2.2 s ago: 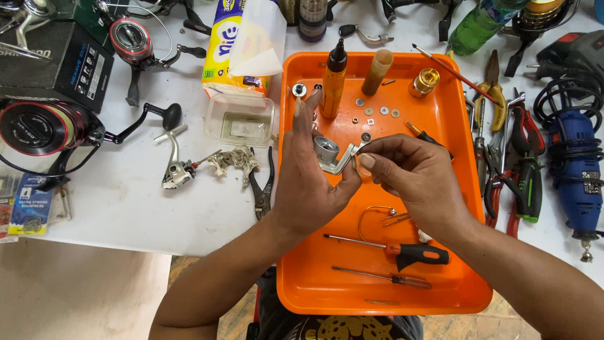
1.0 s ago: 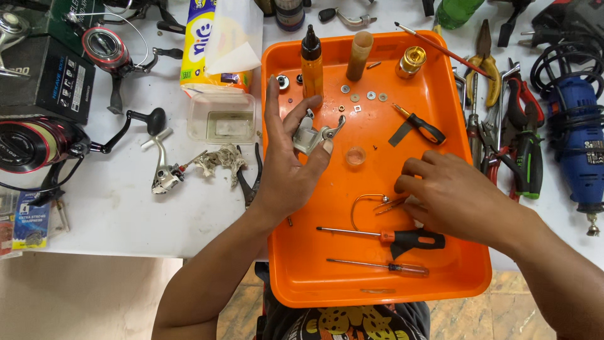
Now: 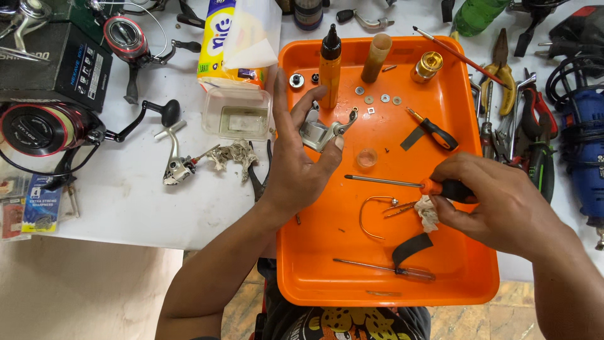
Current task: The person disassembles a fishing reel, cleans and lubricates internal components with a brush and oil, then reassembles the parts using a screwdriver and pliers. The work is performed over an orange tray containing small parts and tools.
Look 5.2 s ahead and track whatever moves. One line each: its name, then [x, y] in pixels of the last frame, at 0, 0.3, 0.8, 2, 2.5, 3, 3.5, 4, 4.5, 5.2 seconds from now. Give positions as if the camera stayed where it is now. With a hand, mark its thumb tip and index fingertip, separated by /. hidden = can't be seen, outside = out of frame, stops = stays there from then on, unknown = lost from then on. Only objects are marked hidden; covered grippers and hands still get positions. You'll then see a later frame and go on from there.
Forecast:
silver fishing reel rotor: [321, 134] [320, 134] [321, 137] [323, 138] [322, 138] [321, 138] [320, 143] [320, 135] [353, 176] [355, 184]
large screwdriver with orange and black handle: [425, 186] [452, 169] [447, 169] [448, 171] [447, 172] [443, 175] [440, 176] [448, 177] [468, 152] [477, 173]
left hand: [333, 141]/[283, 73] [333, 142]/[281, 74] [336, 144]/[285, 78] [338, 146]/[284, 77] [337, 146]/[283, 76] [334, 145]/[282, 75] [340, 149]/[282, 82] [334, 143]/[291, 73] [362, 186]/[382, 138] [362, 197]/[388, 138]
right hand: [439, 199]/[438, 180] [457, 177]/[468, 163] [454, 177]/[461, 164] [457, 179]/[462, 169] [455, 180]/[460, 168] [447, 186]/[456, 166] [446, 186]/[451, 167] [455, 187]/[464, 166] [476, 168]/[473, 151] [487, 187]/[481, 173]

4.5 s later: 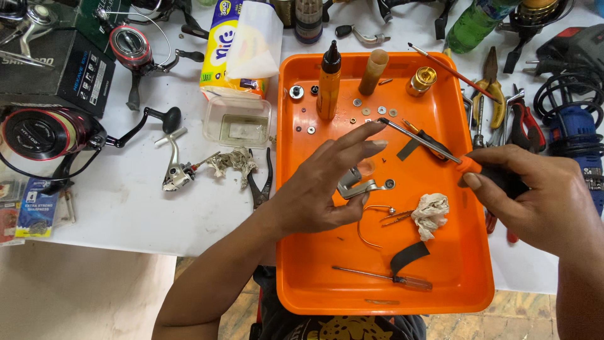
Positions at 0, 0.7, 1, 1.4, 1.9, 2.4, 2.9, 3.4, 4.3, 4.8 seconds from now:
silver fishing reel rotor: [352, 184] [354, 193] [359, 198] [364, 214] [363, 216] [362, 213] [363, 205] [361, 201] [349, 189] [346, 188]
large screwdriver with orange and black handle: [462, 162] [470, 183] [504, 157] [418, 154] [415, 156] [423, 155] [417, 161] [424, 165] [464, 169] [469, 172]
left hand: [360, 194]/[381, 148] [360, 205]/[386, 149] [364, 214]/[396, 153] [363, 232]/[410, 175] [364, 236]/[408, 183] [365, 234]/[402, 174] [368, 224]/[400, 157] [367, 218]/[395, 152] [352, 209]/[385, 138] [354, 206]/[382, 137]
right hand: [469, 179]/[466, 162] [480, 197]/[474, 183] [485, 180]/[496, 160] [408, 183]/[399, 170] [402, 187]/[401, 180] [400, 187]/[404, 180] [399, 171]/[412, 168] [404, 187]/[419, 153] [461, 181]/[468, 159] [470, 177]/[480, 153]

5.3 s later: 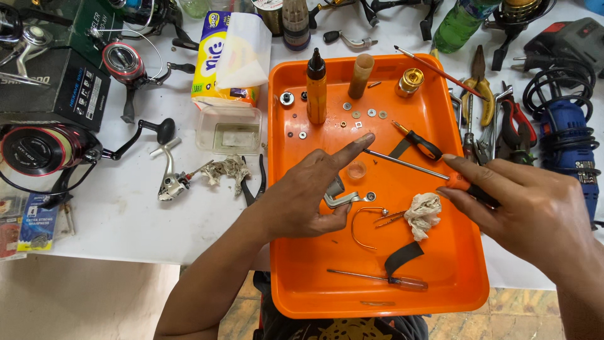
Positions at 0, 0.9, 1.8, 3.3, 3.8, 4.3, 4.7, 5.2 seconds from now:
large screwdriver with orange and black handle: [451, 179] [438, 188] [442, 189] [445, 184] [448, 183] [451, 182] [451, 185] [455, 186]
right hand: [446, 194]/[449, 158] [443, 194]/[439, 186] [447, 201]/[439, 187] [445, 203]/[440, 170] [444, 195]/[446, 172] [445, 192]/[448, 171] [447, 195]/[448, 170] [452, 199]/[452, 172]

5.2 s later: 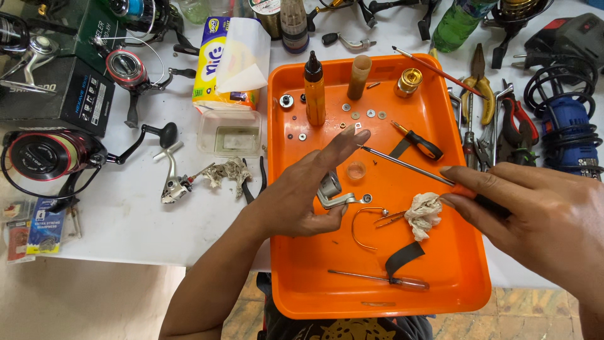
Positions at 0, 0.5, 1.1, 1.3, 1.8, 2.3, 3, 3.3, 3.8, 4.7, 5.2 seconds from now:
silver fishing reel rotor: [331, 192] [313, 162] [311, 161] [311, 161] [313, 163] [315, 164] [316, 165] stops
large screwdriver with orange and black handle: [452, 185] [429, 197] [419, 196] stops
left hand: [335, 209]/[353, 134] [326, 172]/[296, 94] [323, 170]/[294, 96] [326, 170]/[299, 97] [327, 171]/[308, 106] [329, 172]/[313, 110] [324, 170]/[332, 132] [326, 169]/[338, 148] stops
right hand: [449, 198]/[449, 171] [429, 205]/[433, 193] [417, 206]/[422, 190] [418, 205]/[421, 191] [416, 214]/[417, 184] [418, 219]/[436, 197] [421, 209]/[428, 188] [417, 216]/[430, 189] [419, 215]/[429, 194] [417, 214]/[419, 185] [418, 213]/[426, 195]

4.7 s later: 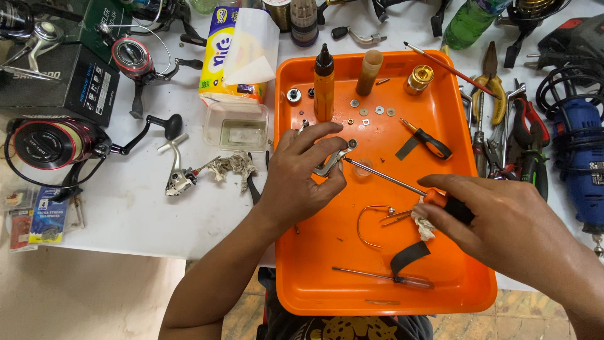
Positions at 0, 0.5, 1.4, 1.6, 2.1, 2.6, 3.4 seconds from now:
silver fishing reel rotor: [327, 163] [327, 162] [328, 163] [329, 163] [330, 163] [328, 163] [316, 148]
large screwdriver with orange and black handle: [428, 195] [427, 195] [427, 196] [427, 196] [427, 195] [430, 195] [371, 213]
left hand: [334, 166]/[345, 147] [333, 163]/[344, 147] [334, 165]/[344, 146] [333, 165]/[344, 147] [334, 165]/[345, 147] [332, 165]/[344, 147] [322, 150]/[336, 134]
right hand: [425, 214]/[427, 184] [426, 212]/[435, 195] [421, 216]/[435, 201] [423, 213]/[435, 201] [429, 208]/[438, 201] [436, 193]/[414, 196] [377, 205]/[381, 187]

